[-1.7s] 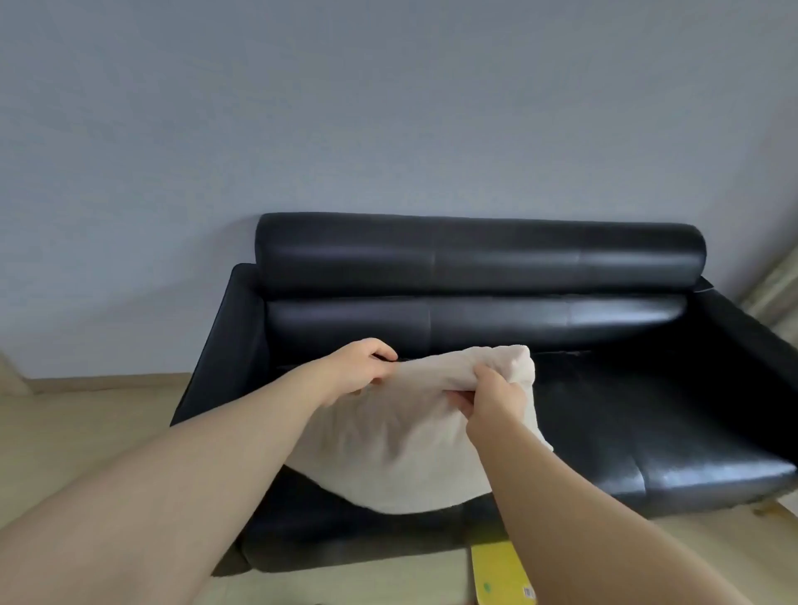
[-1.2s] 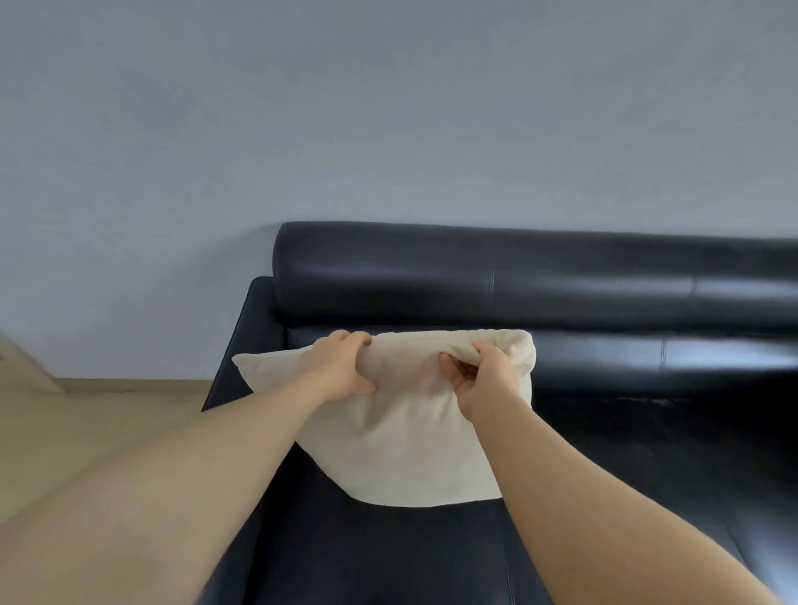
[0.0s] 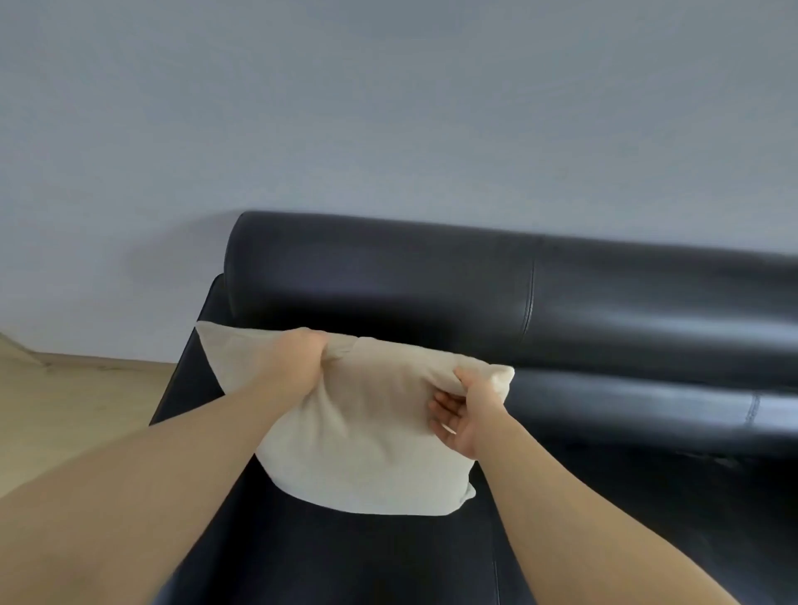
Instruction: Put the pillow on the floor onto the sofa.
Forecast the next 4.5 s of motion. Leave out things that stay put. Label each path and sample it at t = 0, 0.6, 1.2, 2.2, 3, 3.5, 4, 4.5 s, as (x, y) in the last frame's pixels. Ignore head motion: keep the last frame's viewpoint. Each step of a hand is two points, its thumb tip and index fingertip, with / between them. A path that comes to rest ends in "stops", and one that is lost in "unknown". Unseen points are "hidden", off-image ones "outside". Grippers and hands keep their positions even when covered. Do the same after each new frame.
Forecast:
large square cream pillow: (368, 422) (365, 413) (341, 393) stops
left hand: (311, 351)/(317, 350) (337, 390)/(344, 342) (388, 497)/(416, 449) unknown
right hand: (449, 368)/(439, 386) (425, 367)/(437, 356) (463, 512)/(492, 485) unknown

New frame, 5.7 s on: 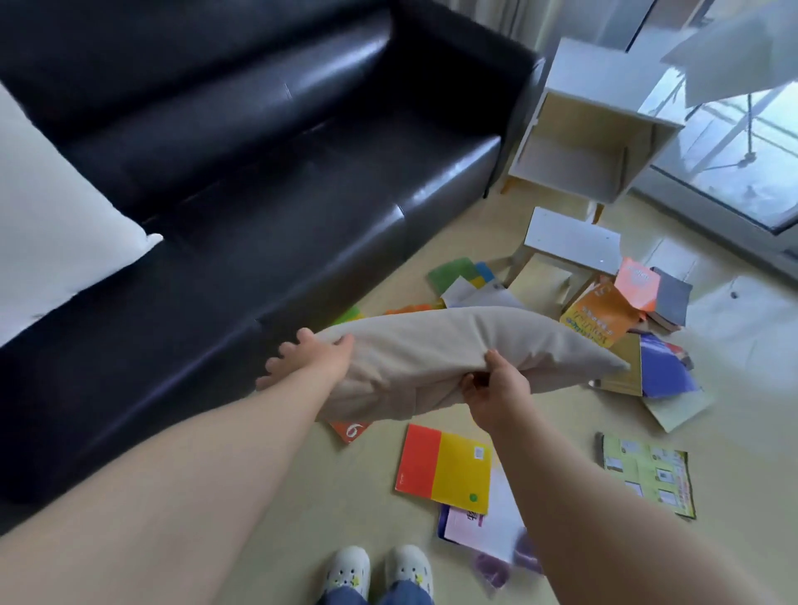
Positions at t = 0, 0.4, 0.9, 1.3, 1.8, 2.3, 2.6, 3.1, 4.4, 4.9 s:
small rectangular cream pillow: (455, 359) (406, 318) (243, 229) (161, 169) (172, 99) (167, 108) (177, 138) (166, 109) (197, 141) (186, 151)
left hand: (340, 333)/(304, 340) (265, 284)/(250, 332) (16, 194)/(39, 228) outside (31, 69)/(42, 85) (69, 82)/(74, 66) (72, 98)/(75, 101) (90, 55)/(78, 66) (75, 133)/(84, 135) (108, 150)/(113, 126)
right hand: (480, 347)/(480, 353) (453, 281)/(454, 290) (261, 189)/(255, 192) (168, 123)/(176, 125) (197, 56)/(198, 45) (178, 70)/(183, 84) (178, 94)/(192, 123) (171, 73)/(171, 77) (171, 108)/(166, 107) (154, 113)/(164, 120)

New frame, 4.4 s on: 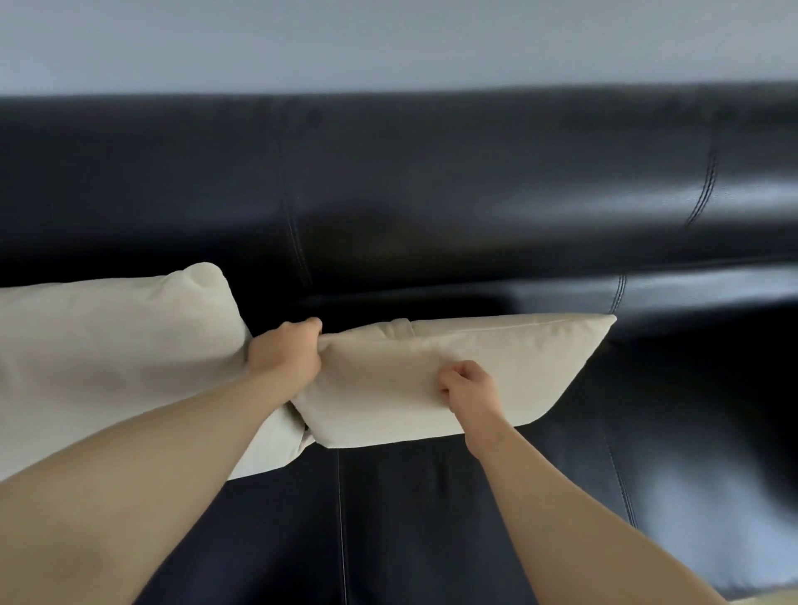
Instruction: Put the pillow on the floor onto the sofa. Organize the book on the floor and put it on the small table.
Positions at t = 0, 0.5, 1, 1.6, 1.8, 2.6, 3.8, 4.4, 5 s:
small rectangular cream pillow: (443, 378) (419, 381) (397, 380) (397, 380) (397, 380) (397, 380) hidden hidden hidden
left hand: (300, 342)/(310, 341) (323, 398)/(353, 346) (352, 429)/(366, 373) outside unknown
right hand: (445, 378)/(439, 377) (416, 382)/(422, 369) (408, 444)/(428, 415) outside unknown

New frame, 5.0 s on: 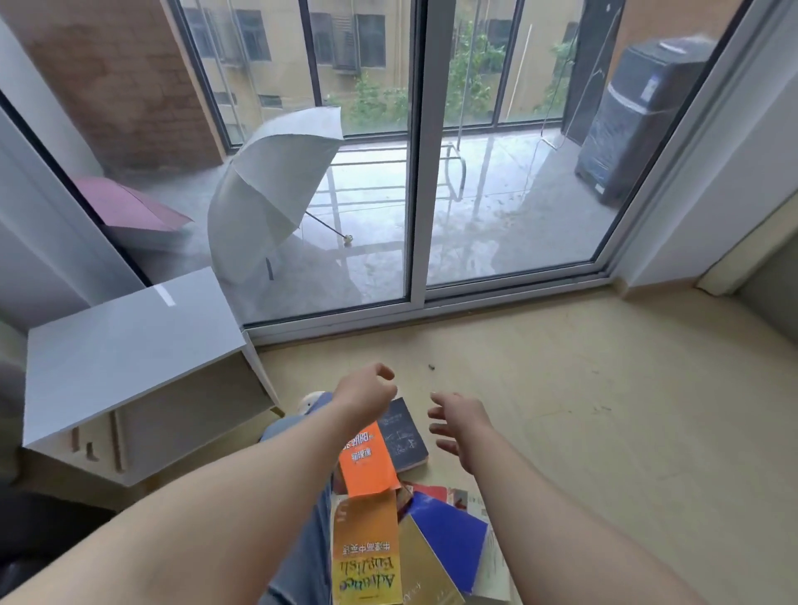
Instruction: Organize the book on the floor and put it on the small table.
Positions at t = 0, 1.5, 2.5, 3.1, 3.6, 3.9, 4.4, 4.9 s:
orange and yellow Advance English 5 book: (367, 549) (367, 549) (367, 549) (367, 549) (367, 549) (353, 552) (387, 521) (423, 513)
left hand: (388, 383)/(394, 374) (392, 416)/(402, 416) (357, 449)/(368, 449) (383, 455)/(389, 456) (389, 498)/(396, 502) (379, 504)/(387, 507) (393, 478)/(395, 481) (396, 477)/(397, 484)
right hand: (433, 395)/(430, 399) (407, 442)/(405, 442) (367, 470)/(360, 471) (394, 485)/(393, 487) (399, 530)/(397, 529) (398, 544)/(396, 542) (394, 523)/(391, 526) (402, 538)/(410, 537)

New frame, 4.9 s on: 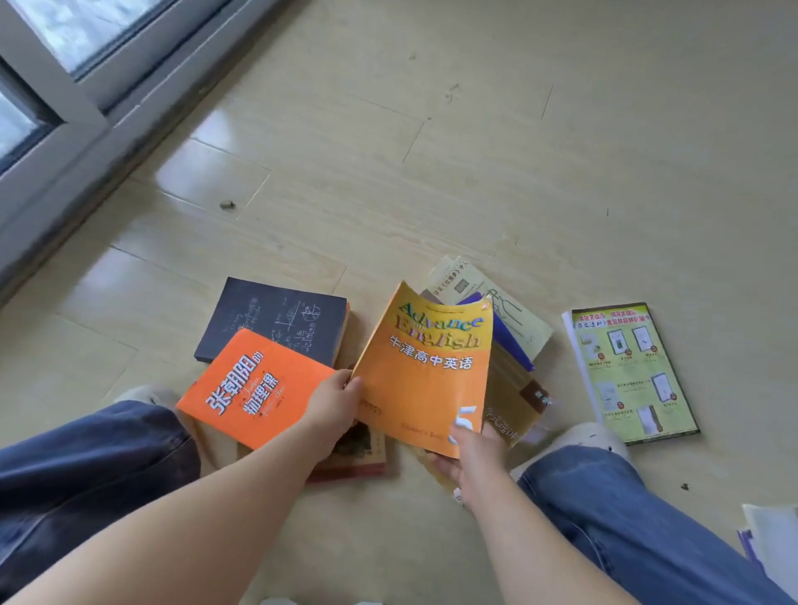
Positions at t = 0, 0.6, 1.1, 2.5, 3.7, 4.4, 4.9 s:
orange and yellow Advance English 5 book: (426, 369) (512, 390) (502, 400) (502, 418) (566, 269) hidden hidden
thin golden-brown book: (509, 399) (466, 454) (456, 461) (453, 465) (435, 431) hidden hidden
thin blue-purple textbook: (501, 332) (501, 332) (501, 332) (534, 331) (511, 346) hidden hidden
left hand: (353, 372)/(364, 380) (446, 422)/(436, 422) (439, 415)/(429, 411) (482, 356)/(478, 350) (466, 365)/(457, 349) unknown
right hand: (449, 427)/(455, 414) (522, 454)/(524, 443) (485, 479)/(488, 472) (514, 398)/(493, 402) (508, 408)/(497, 407) outside/(27, 179) unknown

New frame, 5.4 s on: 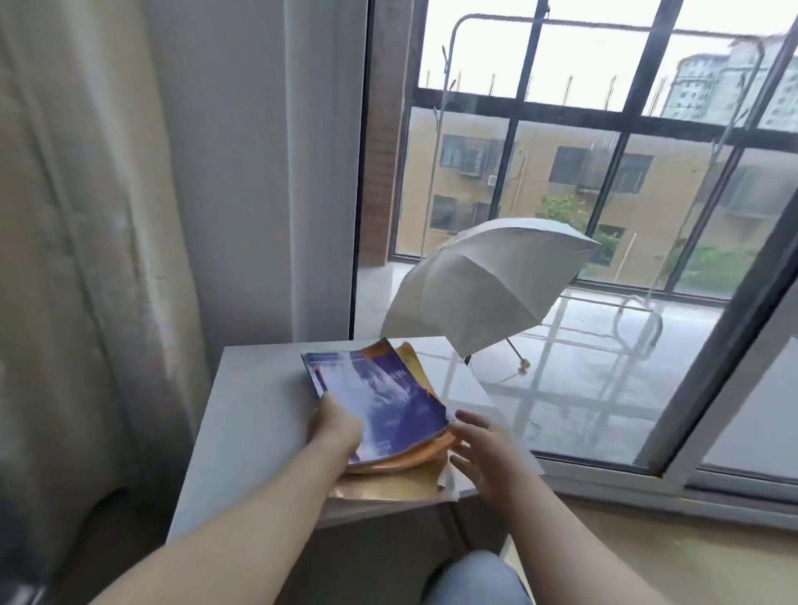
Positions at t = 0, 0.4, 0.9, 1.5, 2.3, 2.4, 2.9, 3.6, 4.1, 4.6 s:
orange and yellow Advance English 5 book: (405, 457) (446, 453) (446, 453) hidden hidden hidden hidden hidden hidden hidden
thin golden-brown book: (393, 482) (416, 485) (416, 485) hidden hidden hidden hidden hidden hidden hidden
left hand: (350, 420)/(341, 400) (431, 401)/(427, 380) (665, 545)/(656, 522) outside outside outside outside outside outside outside
right hand: (441, 423)/(447, 411) (495, 436)/(492, 430) (709, 588)/(706, 588) outside outside outside outside outside outside outside

